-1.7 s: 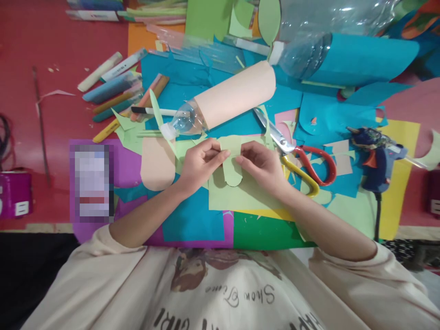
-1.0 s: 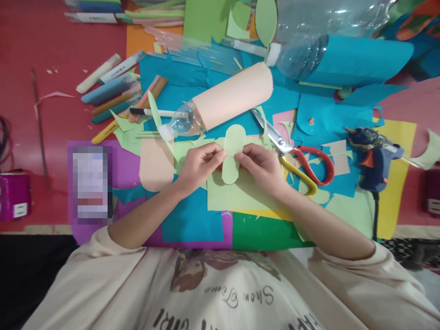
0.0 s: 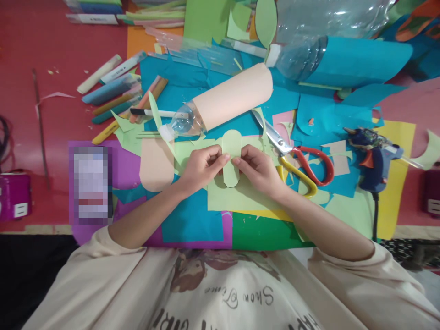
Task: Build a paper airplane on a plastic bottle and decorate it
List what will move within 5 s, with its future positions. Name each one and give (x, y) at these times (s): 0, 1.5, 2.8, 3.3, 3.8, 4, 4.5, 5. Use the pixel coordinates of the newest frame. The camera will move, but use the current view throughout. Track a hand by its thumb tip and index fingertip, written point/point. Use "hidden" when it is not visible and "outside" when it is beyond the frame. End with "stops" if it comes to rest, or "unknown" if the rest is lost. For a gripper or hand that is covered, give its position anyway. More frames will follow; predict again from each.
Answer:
left hand: (238, 156)/(216, 169) (240, 160)/(224, 159) (227, 145)/(222, 157) (227, 156)/(231, 154) (236, 156)/(226, 153) (237, 160)/(230, 154) (238, 166)/(214, 170) (232, 161)/(210, 167)
right hand: (229, 158)/(242, 166) (237, 158)/(238, 162) (231, 162)/(243, 149) (235, 157)/(237, 156) (242, 156)/(242, 160) (241, 155)/(245, 148) (242, 151)/(247, 154) (245, 149)/(247, 156)

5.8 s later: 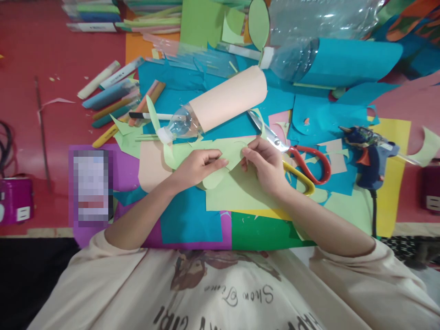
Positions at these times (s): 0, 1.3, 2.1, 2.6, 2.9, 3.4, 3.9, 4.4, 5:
left hand: (230, 160)/(204, 166) (230, 165)/(207, 170) (231, 164)/(207, 170) (229, 160)/(207, 168) (232, 169)/(211, 174) (232, 170)/(216, 179) (229, 162)/(207, 170) (228, 161)/(213, 175) (233, 166)/(219, 172)
right hand: (239, 148)/(248, 158) (238, 149)/(245, 158) (241, 148)/(245, 156) (249, 145)/(241, 155) (240, 150)/(244, 165) (240, 150)/(245, 165) (224, 163)/(240, 170) (230, 161)/(242, 169) (227, 162)/(237, 169)

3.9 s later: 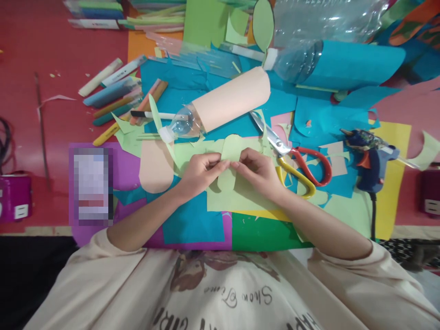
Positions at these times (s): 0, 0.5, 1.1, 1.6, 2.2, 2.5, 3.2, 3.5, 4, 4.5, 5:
left hand: (231, 163)/(209, 170) (230, 161)/(214, 175) (235, 167)/(221, 173) (234, 166)/(222, 173) (235, 161)/(216, 172) (236, 162)/(224, 174) (239, 165)/(229, 174) (228, 157)/(218, 168) (227, 163)/(220, 167) (222, 158)/(219, 168) (228, 162)/(221, 173)
right hand: (227, 164)/(242, 171) (232, 162)/(243, 170) (229, 162)/(238, 169) (229, 163)/(239, 170) (234, 158)/(242, 168) (228, 164)/(234, 165) (240, 160)/(241, 164) (232, 166)/(240, 173) (227, 170)/(228, 174) (228, 170)/(231, 176) (235, 160)/(240, 163)

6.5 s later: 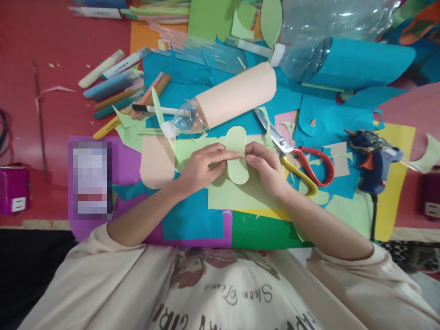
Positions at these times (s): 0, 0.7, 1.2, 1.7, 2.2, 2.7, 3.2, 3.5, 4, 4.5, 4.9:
left hand: (228, 158)/(245, 161) (237, 161)/(233, 156) (234, 157)/(227, 155) (241, 159)/(224, 167) (234, 158)/(222, 167) (229, 157)/(218, 169) (239, 159)/(215, 169) (231, 155)/(221, 167) (235, 161)/(224, 163) (234, 155)/(221, 163) (229, 160)/(219, 167)

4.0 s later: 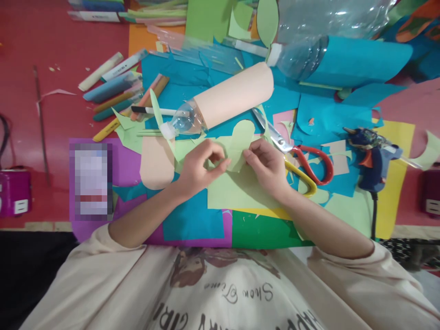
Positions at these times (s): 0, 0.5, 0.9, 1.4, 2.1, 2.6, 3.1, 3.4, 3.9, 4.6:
light green rounded paper cutout: (238, 147) (231, 150) (231, 158) (231, 159) (234, 168) (236, 168) (235, 171) (232, 165) stops
left hand: (233, 160)/(222, 163) (232, 155)/(220, 163) (228, 159)/(217, 167) (236, 159)/(218, 167) (232, 163)/(233, 166) (228, 163)/(233, 166) (226, 161)/(234, 166) (223, 159)/(234, 157) (235, 161)/(233, 157) (234, 160)/(233, 159)
right hand: (240, 150)/(248, 160) (241, 156)/(237, 160) (230, 161)/(238, 165) (230, 161)/(243, 169) (232, 163)/(236, 166) (237, 159)/(235, 164) (236, 158)/(236, 164) stops

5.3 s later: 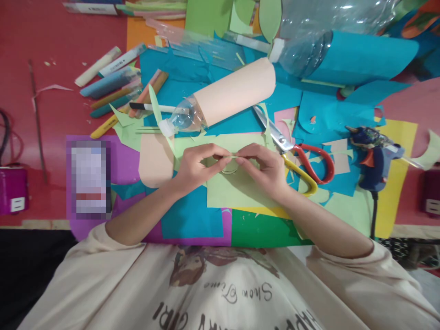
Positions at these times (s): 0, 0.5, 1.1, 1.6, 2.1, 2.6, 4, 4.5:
light green rounded paper cutout: (232, 162) (232, 162) (233, 161) (234, 159) (234, 163) (234, 163) (233, 170) (239, 175)
left hand: (236, 160)/(232, 161) (232, 160)/(231, 162) (234, 163)/(230, 162) (231, 159)/(228, 160) (234, 164)/(231, 163) (236, 164)/(231, 166) (185, 133)/(194, 120) (204, 138)/(203, 107)
right hand: (235, 159)/(235, 163) (235, 159)/(234, 163) (238, 158)/(235, 165) (239, 158)/(237, 161) (237, 160)/(234, 165) (235, 163)/(234, 167) (233, 159)/(228, 162) (232, 163)/(220, 150)

